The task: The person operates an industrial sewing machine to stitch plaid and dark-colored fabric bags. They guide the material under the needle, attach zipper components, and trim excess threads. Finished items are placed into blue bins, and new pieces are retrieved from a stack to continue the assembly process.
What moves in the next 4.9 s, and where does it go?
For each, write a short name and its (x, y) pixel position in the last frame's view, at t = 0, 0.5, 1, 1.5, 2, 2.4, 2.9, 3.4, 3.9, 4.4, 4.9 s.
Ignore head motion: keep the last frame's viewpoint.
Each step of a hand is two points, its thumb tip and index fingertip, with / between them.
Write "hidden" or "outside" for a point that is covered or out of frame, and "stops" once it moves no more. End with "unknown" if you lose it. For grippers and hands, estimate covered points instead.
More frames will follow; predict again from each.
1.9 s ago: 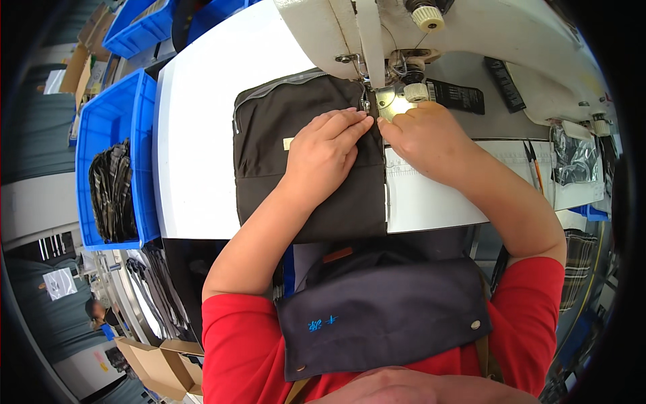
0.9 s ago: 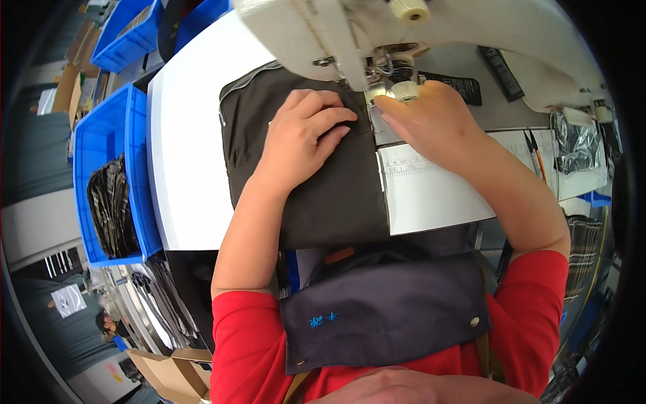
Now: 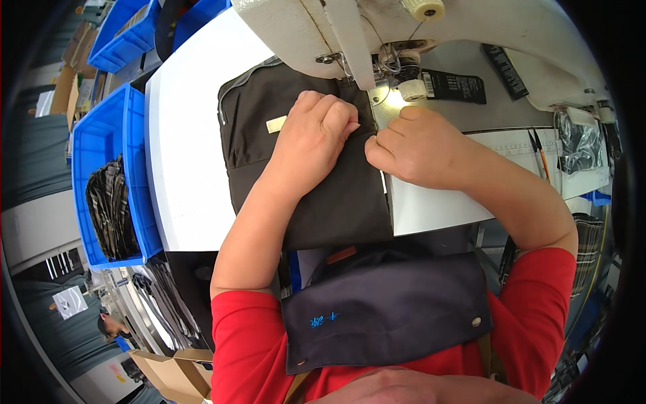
plaid fabric bag panel with dark lining: (308, 162) (306, 157) (306, 153) (306, 147) (306, 151) (306, 153) (303, 144) (298, 124) (299, 150) (292, 152) (288, 155)
left hand: (352, 123)/(349, 118) (357, 148)/(367, 118) (354, 123)/(357, 94) (350, 95)/(347, 80) (335, 112)/(352, 100) (359, 133)/(369, 119) (356, 124)/(366, 107) (350, 101)/(355, 86) (369, 226)/(361, 191) (350, 218)/(347, 221) (348, 210)/(342, 211)
right hand: (389, 155)/(389, 152) (394, 161)/(398, 156) (388, 139)/(380, 119) (383, 115)/(373, 92) (393, 145)/(385, 137) (392, 149)/(392, 145) (393, 139)/(379, 119) (377, 129)/(371, 98) (406, 201)/(391, 185) (384, 221)/(381, 215) (366, 210)/(375, 205)

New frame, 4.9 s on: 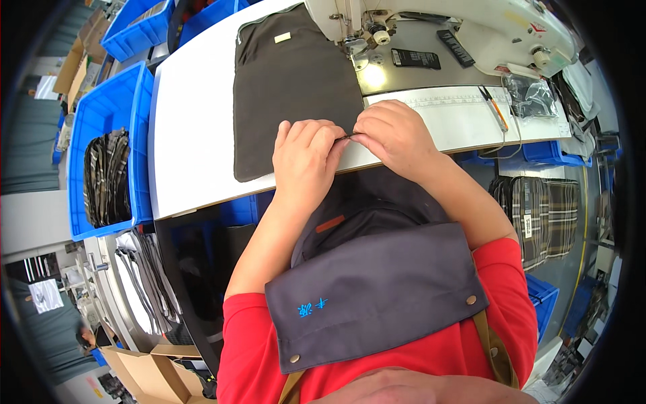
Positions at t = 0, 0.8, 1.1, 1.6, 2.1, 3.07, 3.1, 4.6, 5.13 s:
plaid fabric bag panel with dark lining: (297, 93) (300, 94) (300, 94) (300, 90) (299, 84) (291, 55) (291, 53) (280, 61) (275, 84)
left hand: (342, 141)/(338, 136) (293, 166)/(315, 134) (318, 178)/(322, 145) (357, 132)/(361, 103) (357, 127)/(361, 95) (342, 74)/(334, 57) (341, 72)/(334, 55) (341, 91)/(347, 66) (365, 97)/(344, 63)
right hand: (356, 140)/(363, 132) (370, 157)/(367, 149) (372, 165)/(368, 155) (376, 178)/(368, 159) (380, 177)/(370, 152) (371, 128)/(362, 99) (370, 125)/(361, 96) (360, 97)/(361, 77) (371, 92)/(366, 76)

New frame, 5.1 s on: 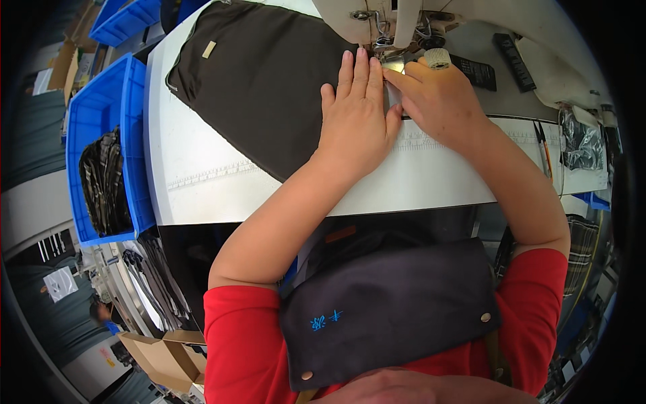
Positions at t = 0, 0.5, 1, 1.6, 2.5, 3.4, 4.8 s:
plaid fabric bag panel with dark lining: (278, 86) (269, 100) (272, 123) (258, 117) (277, 147) (326, 168) (317, 155)
left hand: (394, 108)/(370, 60) (358, 101)/(364, 73) (379, 108)/(371, 70) (380, 92)/(365, 57) (330, 211)/(367, 182) (260, 110)/(233, 80) (445, 105)/(445, 98)
right hand: (402, 101)/(398, 81) (405, 95)/(386, 79) (406, 96)/(388, 80) (402, 92)/(388, 80) (378, 85)/(374, 67) (376, 202)/(362, 202) (472, 77)/(468, 60)

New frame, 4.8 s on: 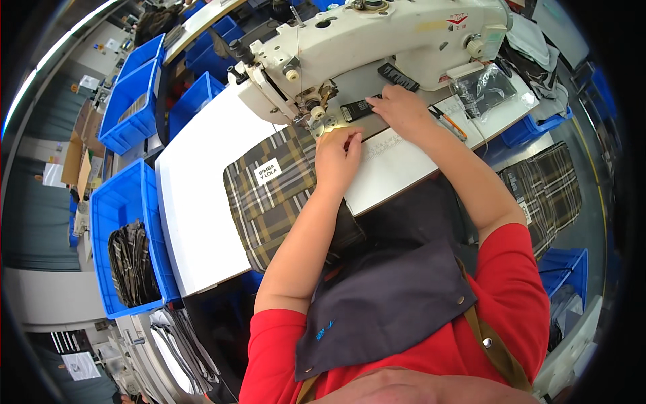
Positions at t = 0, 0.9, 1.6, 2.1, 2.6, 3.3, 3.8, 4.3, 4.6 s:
black care label with small print: (356, 109) (358, 131) (350, 129) (341, 124) (354, 161) (359, 162) (359, 160) (366, 160) (367, 160)
black brand label with large lettering: hidden hidden (391, 73) (379, 97) (360, 158) (359, 162) (359, 160) (366, 160) (367, 160)
left hand: (359, 138)/(360, 133) (341, 132)/(336, 115) (337, 136)/(334, 114) (333, 130)/(336, 124) (349, 161)/(346, 151) (351, 170)/(345, 156) (354, 166)/(350, 153) (368, 160)/(364, 157) (368, 161)/(363, 157)
right hand: (377, 109)/(370, 100) (366, 113)/(360, 100) (402, 85)/(405, 84) (396, 115)/(385, 105) (383, 160)/(372, 144) (379, 164)/(380, 156) stops

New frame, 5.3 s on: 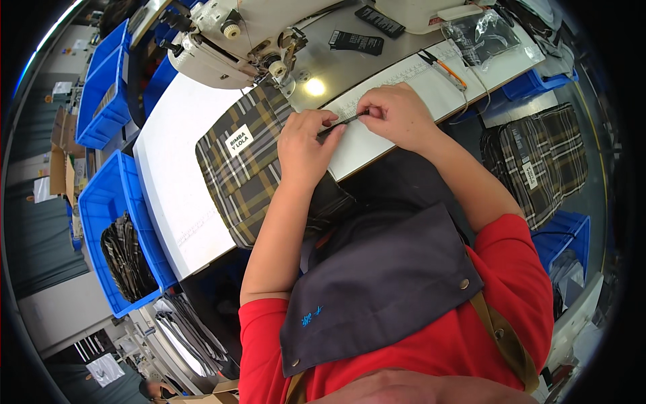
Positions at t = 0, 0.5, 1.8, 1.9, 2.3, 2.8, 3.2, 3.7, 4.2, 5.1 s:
plaid fabric bag panel with dark lining: (265, 172) (265, 172) (265, 163) (266, 164) (265, 162) (265, 163) (264, 164) (261, 164) stops
black care label with small print: (342, 122) (349, 117) (290, 117) (290, 116) (290, 114) (287, 109) (285, 108) (283, 105) (280, 96) hidden
left hand: (340, 129)/(331, 118) (354, 119)/(348, 114) (277, 107)/(272, 108) (276, 107)/(271, 109) (277, 107)/(274, 106) (276, 106)/(272, 108) (278, 106)/(272, 104) (289, 125)/(283, 105) (284, 115)/(279, 99) (283, 111)/(278, 98)
right hand: (364, 120)/(367, 114) (366, 119)/(366, 113) (319, 153)/(311, 129) (319, 153)/(310, 130) (319, 151)/(307, 124) (321, 149)/(299, 111) (318, 147)/(300, 109) (317, 144)/(300, 109) (313, 136)/(295, 100) (296, 46)/(307, 57)

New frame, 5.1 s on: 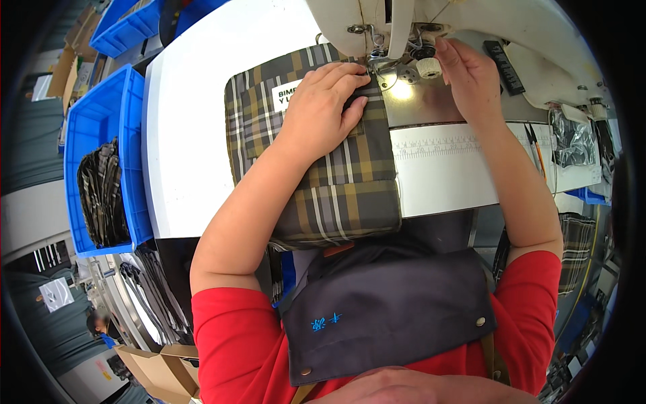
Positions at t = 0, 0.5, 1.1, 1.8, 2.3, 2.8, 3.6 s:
plaid fabric bag panel with dark lining: (315, 146) (313, 145) (315, 147) (327, 156) (306, 160) (291, 162) (550, 241)
black care label with small print: hidden hidden hidden hidden hidden (287, 70) (576, 165)
left hand: (362, 100)/(363, 81) (362, 107)/(366, 87) (359, 96)/(364, 83) (350, 73)/(349, 65) (282, 47)/(274, 36) (244, 68)/(238, 60) (535, 187)/(532, 169)
right hand: (430, 42)/(424, 57) (391, 105)/(398, 84) (387, 137)/(388, 96) (383, 132)/(386, 95) (390, 210)/(409, 203) (353, 231)/(355, 214) (584, 277)/(584, 262)

